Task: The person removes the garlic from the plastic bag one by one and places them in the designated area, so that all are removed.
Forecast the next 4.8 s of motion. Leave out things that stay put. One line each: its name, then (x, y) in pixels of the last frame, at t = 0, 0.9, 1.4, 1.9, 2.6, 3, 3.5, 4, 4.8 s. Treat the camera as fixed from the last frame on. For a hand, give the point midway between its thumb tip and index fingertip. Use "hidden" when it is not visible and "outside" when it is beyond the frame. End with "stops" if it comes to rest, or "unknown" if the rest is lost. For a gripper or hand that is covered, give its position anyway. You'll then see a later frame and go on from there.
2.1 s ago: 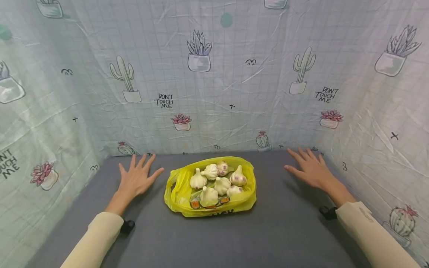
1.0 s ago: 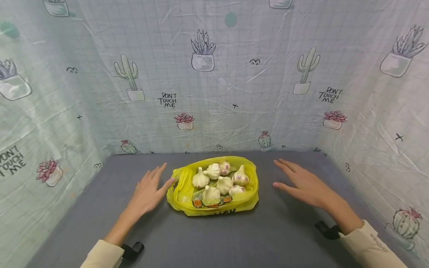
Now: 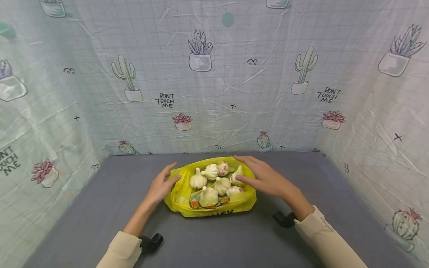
white garlic bulb: (223, 185) (223, 185) (223, 185) (223, 185) (223, 185) (222, 188) (221, 184) (223, 177) (234, 167)
left hand: (176, 169) (180, 175) (182, 175) (180, 175) stops
right hand: (233, 168) (217, 172) (217, 174) (216, 177) (216, 181) (216, 182) (218, 177) (223, 170) (237, 158)

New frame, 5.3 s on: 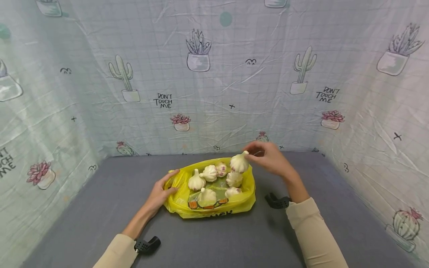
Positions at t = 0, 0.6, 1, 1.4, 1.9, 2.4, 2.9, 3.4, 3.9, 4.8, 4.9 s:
white garlic bulb: (239, 163) (245, 161) (249, 159) (254, 157) (260, 155) (264, 155) (268, 156) (269, 160) (269, 165) stops
right hand: (243, 154) (248, 152) (253, 150) (258, 149) (265, 147) (269, 147) (272, 149) (272, 152) (271, 157) stops

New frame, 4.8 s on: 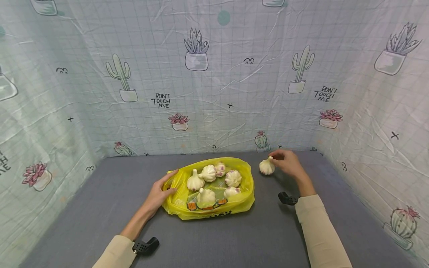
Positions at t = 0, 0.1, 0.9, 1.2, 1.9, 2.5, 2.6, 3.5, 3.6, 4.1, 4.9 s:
right hand: (269, 159) (268, 158) (268, 160) (268, 162) (269, 162) (269, 156) (269, 154) (254, 148) (251, 148) (236, 155) (205, 175)

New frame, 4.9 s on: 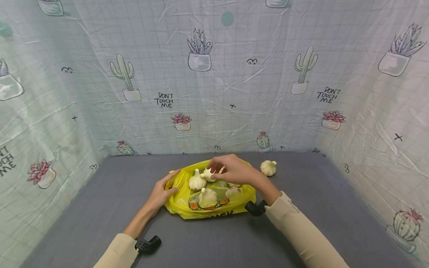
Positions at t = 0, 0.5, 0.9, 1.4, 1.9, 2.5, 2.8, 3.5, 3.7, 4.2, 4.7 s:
white garlic bulb: (208, 198) (208, 198) (208, 198) (208, 198) (208, 198) (204, 197) (203, 194) (206, 185) (208, 184) (216, 179) (229, 173)
right hand: (207, 175) (201, 184) (200, 189) (200, 191) (199, 194) (200, 192) (200, 189) (205, 178) (209, 176) (219, 172) (233, 166)

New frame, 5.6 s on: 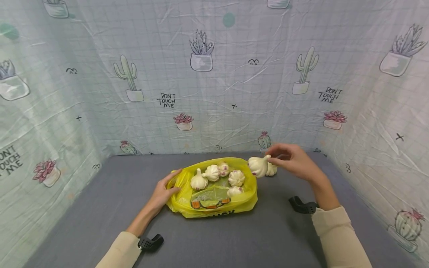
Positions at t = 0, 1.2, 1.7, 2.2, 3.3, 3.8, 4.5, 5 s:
white garlic bulb: (258, 167) (272, 169) (274, 172) (276, 176) (275, 182) stops
right hand: (265, 158) (278, 160) (280, 163) (280, 167) (278, 172) stops

